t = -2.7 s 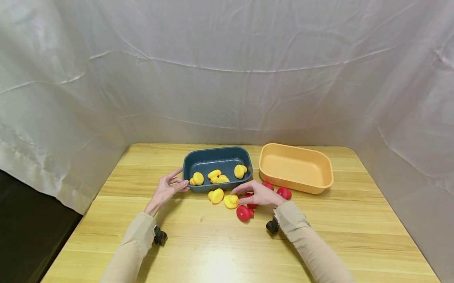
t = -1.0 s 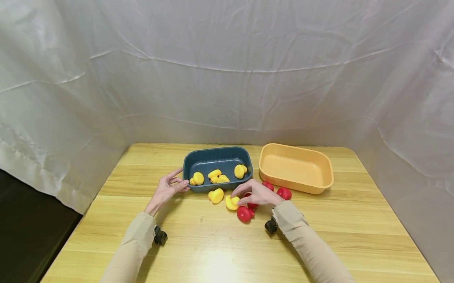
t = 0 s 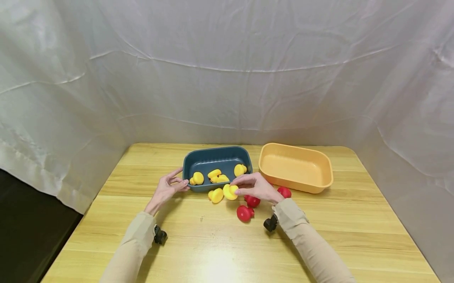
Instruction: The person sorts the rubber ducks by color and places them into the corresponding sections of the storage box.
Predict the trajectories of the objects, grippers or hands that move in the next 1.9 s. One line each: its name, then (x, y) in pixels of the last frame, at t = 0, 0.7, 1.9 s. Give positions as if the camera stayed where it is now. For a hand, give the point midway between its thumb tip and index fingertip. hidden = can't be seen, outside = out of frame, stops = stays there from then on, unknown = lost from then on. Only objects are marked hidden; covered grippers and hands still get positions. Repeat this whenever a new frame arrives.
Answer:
yellow rubber duck: (230, 192) (233, 177) (231, 164)
right hand: (233, 189) (237, 174) (233, 161)

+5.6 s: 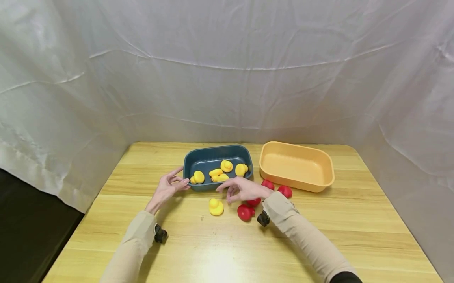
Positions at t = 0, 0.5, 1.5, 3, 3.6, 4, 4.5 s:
yellow rubber duck: (216, 207) (216, 207) (216, 207) (213, 202) (212, 193) (212, 184) (210, 175)
right hand: (223, 197) (219, 198) (215, 204) (212, 199) (212, 190) (212, 181) (211, 172)

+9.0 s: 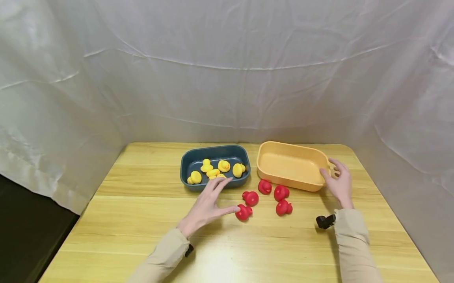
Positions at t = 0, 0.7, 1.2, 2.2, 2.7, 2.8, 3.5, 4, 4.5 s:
red rubber duck: (243, 212) (243, 212) (243, 212) (241, 210) (240, 205) (240, 202) (240, 186) (244, 175) (251, 169)
left hand: (237, 194) (250, 213) (249, 215) (248, 213) (247, 206) (247, 203) (244, 183) (248, 173) (256, 168)

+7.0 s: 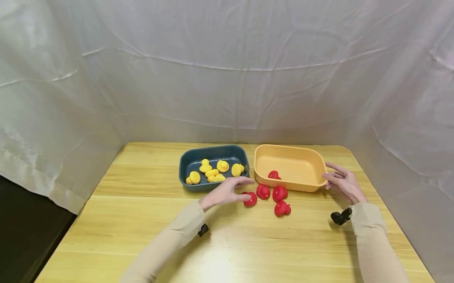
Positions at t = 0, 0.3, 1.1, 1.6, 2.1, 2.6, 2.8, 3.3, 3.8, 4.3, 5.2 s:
red rubber duck: (250, 199) (250, 199) (249, 199) (249, 199) (249, 200) (248, 198) (248, 197) (247, 193) (248, 190) (249, 182) (256, 167)
left hand: (254, 190) (251, 193) (251, 197) (252, 198) (252, 198) (251, 196) (251, 196) (250, 194) (251, 191) (251, 182) (258, 168)

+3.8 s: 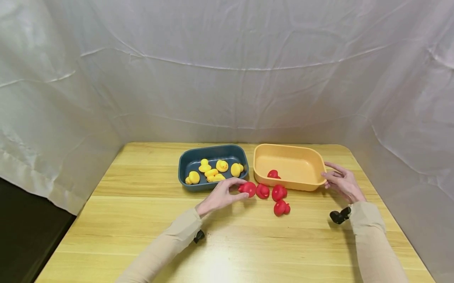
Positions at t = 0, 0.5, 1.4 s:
red rubber duck: (248, 189) (248, 181) (255, 167)
left hand: (250, 190) (250, 182) (257, 167)

